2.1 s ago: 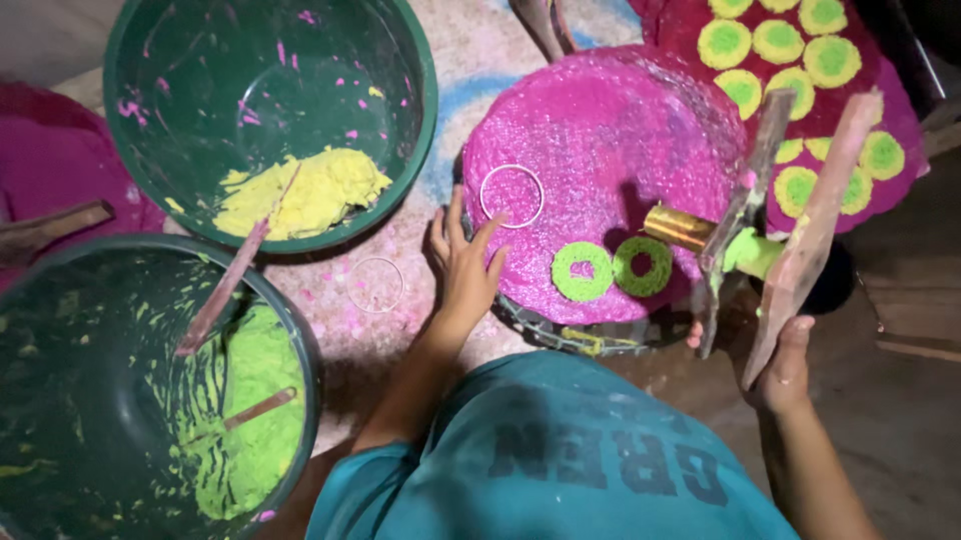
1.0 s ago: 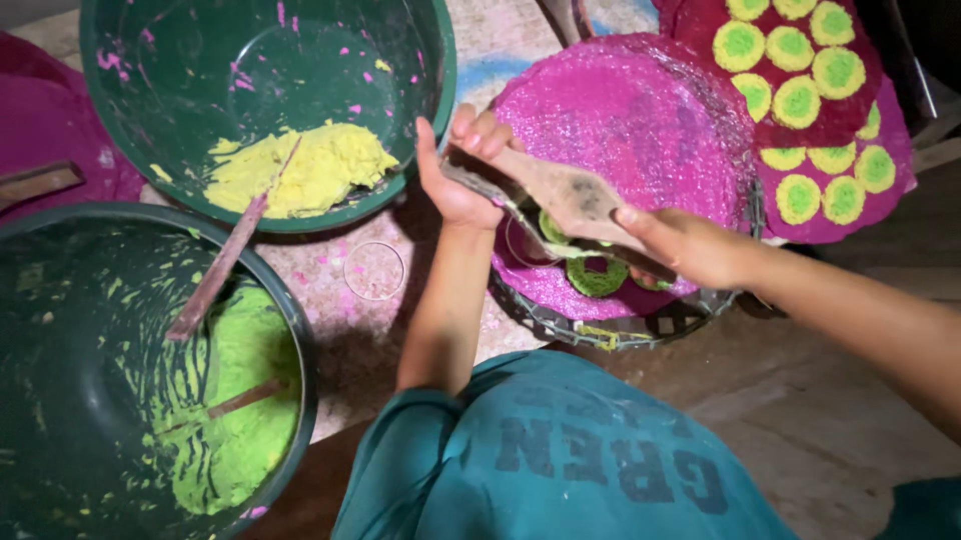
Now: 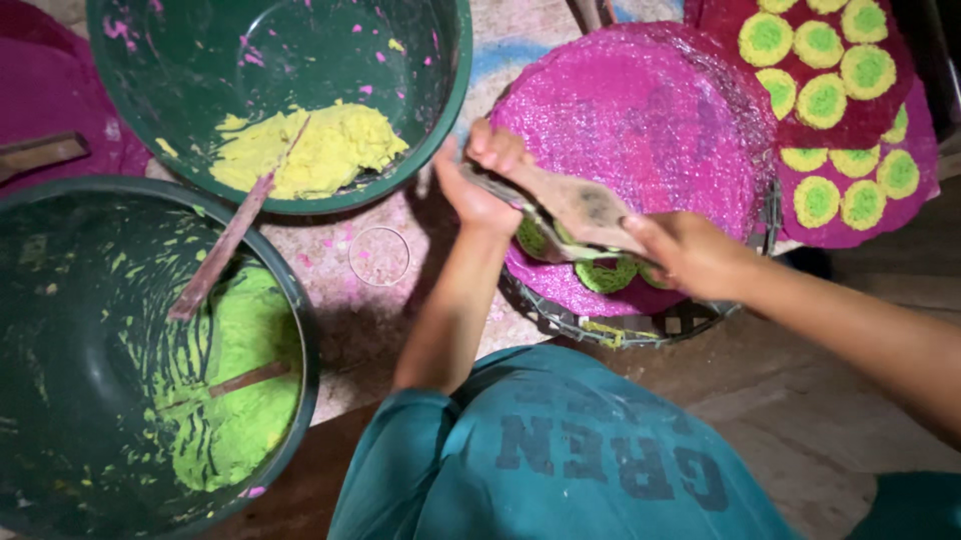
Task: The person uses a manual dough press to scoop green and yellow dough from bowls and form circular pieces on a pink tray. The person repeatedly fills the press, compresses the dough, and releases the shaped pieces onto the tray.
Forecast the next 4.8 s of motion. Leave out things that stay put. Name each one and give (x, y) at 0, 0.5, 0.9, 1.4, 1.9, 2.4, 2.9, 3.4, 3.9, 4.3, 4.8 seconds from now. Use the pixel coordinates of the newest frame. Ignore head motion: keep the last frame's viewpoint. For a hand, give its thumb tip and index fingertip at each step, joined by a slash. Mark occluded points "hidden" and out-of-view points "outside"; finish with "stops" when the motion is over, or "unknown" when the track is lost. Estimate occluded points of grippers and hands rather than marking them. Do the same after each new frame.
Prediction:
wooden press base with brass barrel: (559, 233) (728, 224) (782, 259) (782, 253) (757, 256) (740, 252) (570, 212) (557, 207) (535, 207) (670, 163) (804, 250)
wooden press plunger with white piston: (586, 208) (788, 213) (856, 262) (855, 255) (819, 258) (799, 251) (595, 176) (573, 178) (546, 182) (702, 141) (868, 233)
white plastic ring mold: (541, 234) (545, 235) (550, 154) (531, 141) (479, 128) (549, 202) (537, 211) (537, 211) (537, 211) (537, 211) (551, 180)
left hand: (447, 131)/(476, 151) (544, 276)/(542, 187) (507, 151)/(506, 95) (518, 188)/(515, 183) (489, 181)/(496, 172) (535, 237)/(544, 221) (459, 82)/(481, 109) (456, 109)/(465, 132) (428, 102)/(440, 128) (543, 182)/(530, 117) (542, 219)/(549, 112)
right hand: (633, 222)/(646, 266) (830, 281)/(723, 280) (865, 339)/(749, 307) (858, 325)/(747, 297) (834, 326)/(740, 293) (808, 318)/(719, 298) (639, 186)/(649, 243) (617, 187)/(629, 214) (586, 192)/(593, 210) (760, 176)/(748, 230) (863, 315)/(786, 294)

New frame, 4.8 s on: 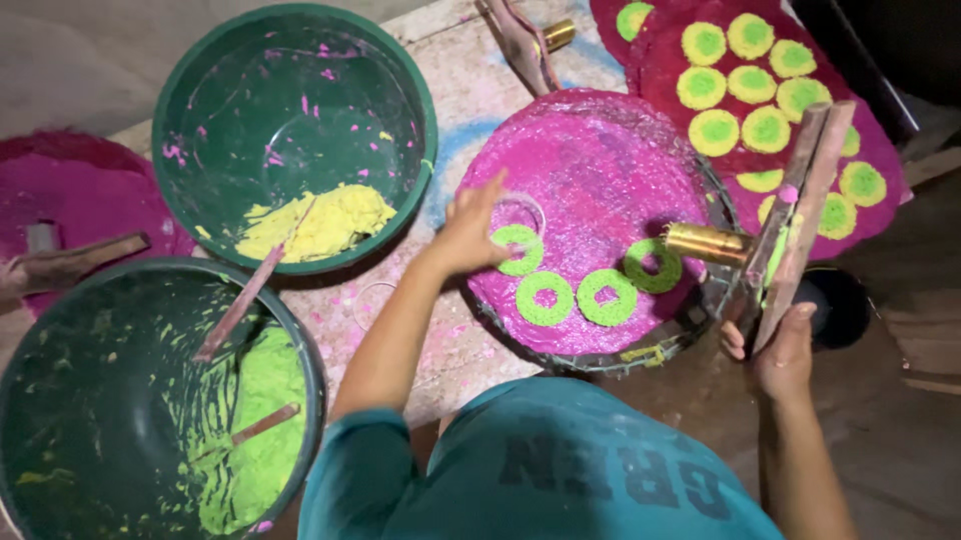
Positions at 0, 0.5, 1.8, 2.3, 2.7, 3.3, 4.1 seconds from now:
wooden press base with brass barrel: (751, 252) (561, 408) (72, 502) (58, 504) (64, 500) (115, 484) (148, 463)
wooden press plunger with white piston: (802, 228) (626, 445) (38, 391) (8, 418) (22, 414) (117, 386) (163, 365)
white plastic ring mold: (514, 222) (485, 173) stops
wooden spatula with green dough: (255, 429) (255, 429) (255, 429) (264, 412) (269, 401) (150, 456) (91, 496)
left hand: (512, 257)/(502, 167) (667, 466)/(677, 462) (140, 480)/(122, 463) (86, 474)/(54, 463) (90, 469)/(63, 457) (142, 465)/(91, 437) (174, 448)/(133, 404)
right hand: (817, 304)/(747, 296) (691, 485)/(716, 407) (193, 453)/(158, 432) (260, 364)/(272, 358) (272, 403)/(272, 392) (175, 451)/(181, 436) (126, 527)/(110, 516)

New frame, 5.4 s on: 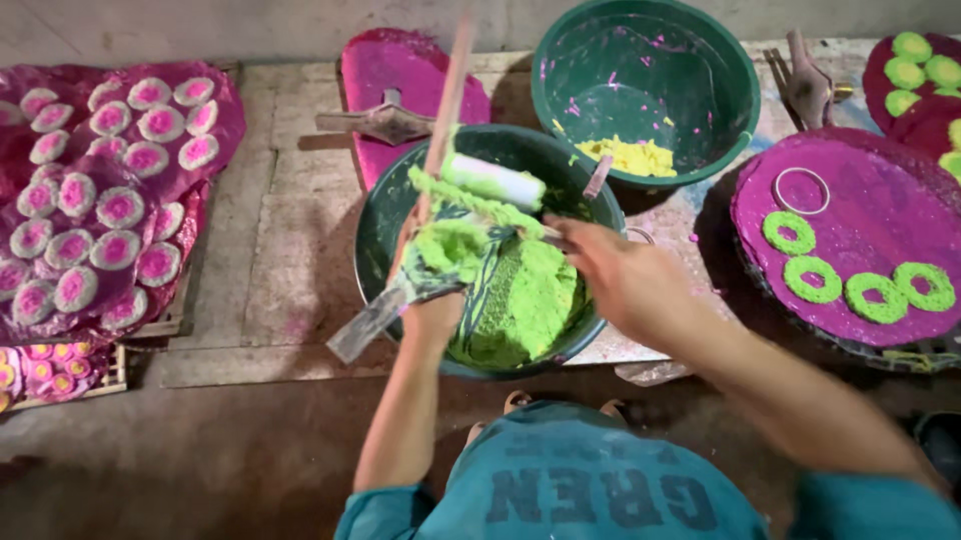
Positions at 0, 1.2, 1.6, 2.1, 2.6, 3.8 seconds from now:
wooden press base with brass barrel: (438, 261) (462, 247) (382, 229) (633, 326) (825, 384) outside
wooden press plunger with white piston: (451, 162) (455, 134) (377, 138) (786, 233) outside outside
round pink plastic tray sheet: (853, 240) (853, 240) (853, 240) (853, 240) (853, 240) (823, 265)
dark woven round basket tray: (859, 258) (859, 258) (859, 258) (859, 258) (859, 258) (842, 282)
wooden spatula with green dough: (503, 214) (542, 243) (557, 250) (549, 285) (540, 319) (540, 319)
left hand: (451, 227)/(431, 194) (478, 236)/(427, 165) (423, 235)/(406, 213) (638, 367)/(665, 353) (861, 414)/(868, 369) (738, 266)/(710, 246)
right hand: (574, 263)/(558, 219) (569, 275)/(557, 249) (586, 291)/(568, 269) (851, 261)/(729, 186) outside outside

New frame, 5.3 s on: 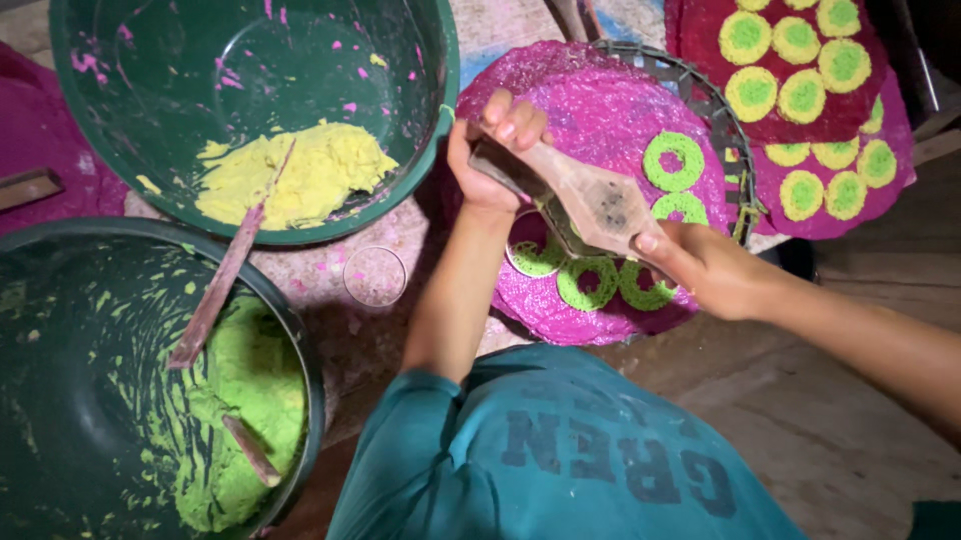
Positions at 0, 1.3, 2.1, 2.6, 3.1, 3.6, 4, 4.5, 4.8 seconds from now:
wooden press base with brass barrel: (563, 222) (743, 232) (707, 225) (561, 221) (533, 190) (519, 169) (571, 182) (720, 208) (759, 234)
wooden press plunger with white piston: (601, 204) (823, 239) (788, 223) (606, 178) (554, 162) (534, 145) (604, 162) (773, 195) (818, 223)
white plastic ring mold: (536, 243) (552, 168) (518, 185) (518, 192) (518, 192) (518, 192) (518, 192) (528, 196) (557, 182)
left hand: (459, 120)/(488, 123) (546, 212)/(531, 116) (514, 223)/(517, 217) (437, 77)/(505, 76) (407, 87)/(437, 110) (394, 54)/(422, 87) (476, 104)/(517, 95) (521, 233)/(531, 145) (551, 226)/(563, 135)
right hand: (644, 235)/(645, 262) (844, 313)/(744, 277) (801, 297)/(703, 253) (644, 198)/(620, 255) (594, 179)/(623, 228) (573, 164)/(579, 183) (656, 184)/(674, 219) (792, 262)/(717, 254) (830, 288)/(759, 259)

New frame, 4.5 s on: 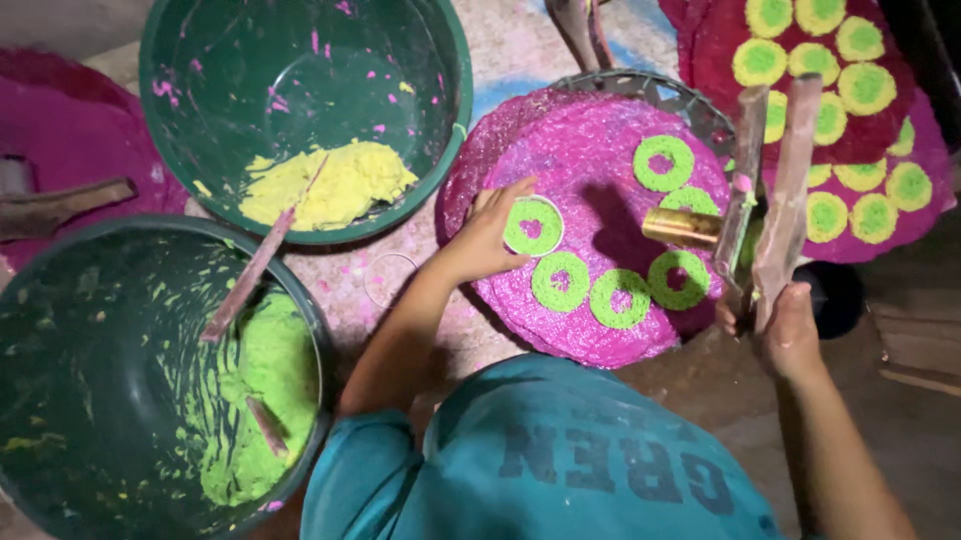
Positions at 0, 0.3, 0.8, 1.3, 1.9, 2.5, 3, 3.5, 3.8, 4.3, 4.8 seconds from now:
wooden press base with brass barrel: (730, 233) (775, 257) (859, 301) (725, 539) (223, 530) outside outside outside (55, 480) (51, 447) (56, 448)
wooden press plunger with white piston: (784, 218) (838, 245) (926, 300) outside outside outside outside outside (40, 378) (37, 346) (55, 345)
white plastic ring mold: (533, 226) (562, 212) (653, 232) (611, 182) stops
wooden spatula with green dough: (266, 426) (266, 426) (266, 426) (266, 426) hidden hidden hidden (206, 421) (132, 406) (71, 466) (148, 403)
left hand: (529, 262)/(535, 177) (557, 255)/(564, 168) (677, 289)/(732, 194) outside/(752, 513) outside/(306, 528) (42, 458)/outside outside (6, 458)/outside (77, 451)/outside (103, 434)/(30, 392) (114, 445)/(36, 382)
right hand: (807, 286)/(731, 279) (856, 314)/(779, 284) (902, 391)/(837, 369) outside/(854, 515) outside (210, 359)/(217, 348) (223, 369)/(229, 362) (158, 469)/(166, 438) (68, 464)/(77, 426) outside (22, 518)/(13, 503)

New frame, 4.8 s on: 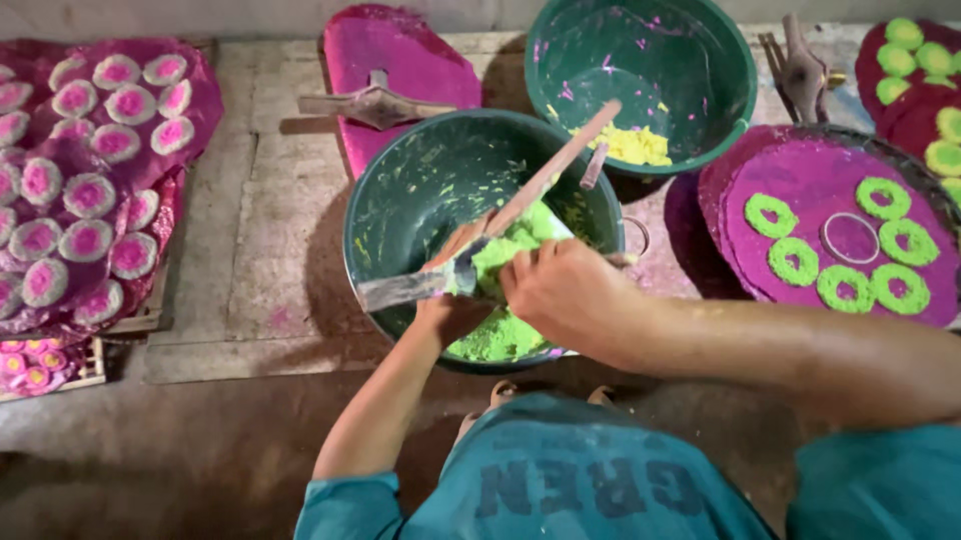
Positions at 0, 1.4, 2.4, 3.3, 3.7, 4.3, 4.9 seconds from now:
wooden press base with brass barrel: (468, 276) (442, 242) (650, 351) outside outside (925, 273) (914, 264)
wooden press plunger with white piston: (526, 198) (422, 134) (901, 371) outside outside outside (950, 256)
white plastic ring mold: (851, 237) (851, 237) (851, 237) (874, 285) (882, 287) (852, 286) (852, 286)
wooden spatula with green dough: (578, 261) (517, 223) hidden (503, 334) stops
left hand: (504, 292)/(491, 220) (472, 245)/(454, 206) (682, 393)/(692, 353) (875, 307)/(897, 293) (958, 258)/(950, 239) (867, 162)/(886, 168) (847, 166)/(863, 174)
right hand: (540, 287)/(541, 273) (554, 258)/(538, 225) (925, 413)/outside outside outside outside outside

